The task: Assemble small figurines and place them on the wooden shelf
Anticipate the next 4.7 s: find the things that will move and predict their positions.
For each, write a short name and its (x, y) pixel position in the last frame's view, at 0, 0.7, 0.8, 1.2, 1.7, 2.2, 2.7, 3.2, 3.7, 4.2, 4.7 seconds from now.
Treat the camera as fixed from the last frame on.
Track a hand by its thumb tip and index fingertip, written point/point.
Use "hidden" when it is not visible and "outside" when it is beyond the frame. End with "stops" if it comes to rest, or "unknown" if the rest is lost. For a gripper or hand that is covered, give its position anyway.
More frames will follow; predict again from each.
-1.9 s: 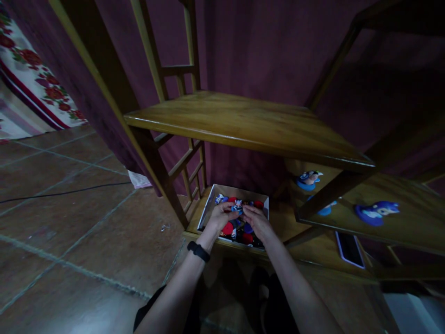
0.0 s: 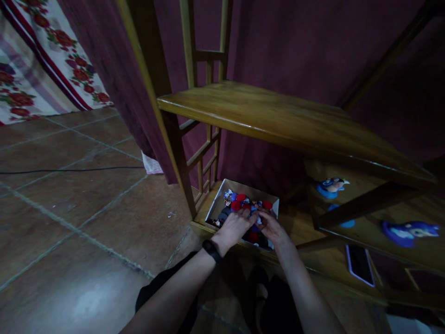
small white figurine with blue base: (257, 216) (258, 215) (255, 213) (253, 206) (252, 206) (250, 206) (252, 207) (253, 207) (256, 213) (261, 267) (260, 291)
left hand: (249, 222)/(258, 214) (249, 221)/(258, 211) (251, 218)/(257, 209) (256, 213)/(254, 206) (250, 207)/(249, 205) (249, 207)/(248, 204) (252, 212)/(249, 205) (251, 208)/(250, 202) (252, 218)/(251, 211) (262, 285)/(256, 256) (268, 315)/(260, 284)
right hand: (258, 213)/(259, 207) (259, 212)/(260, 207) (259, 211)/(259, 206) (259, 209)/(259, 205) (257, 210)/(256, 206) (256, 208)/(256, 206) (258, 208)/(257, 206) (261, 207)/(259, 205) (264, 223)/(262, 214) (271, 288)/(266, 264) (268, 309)/(263, 281)

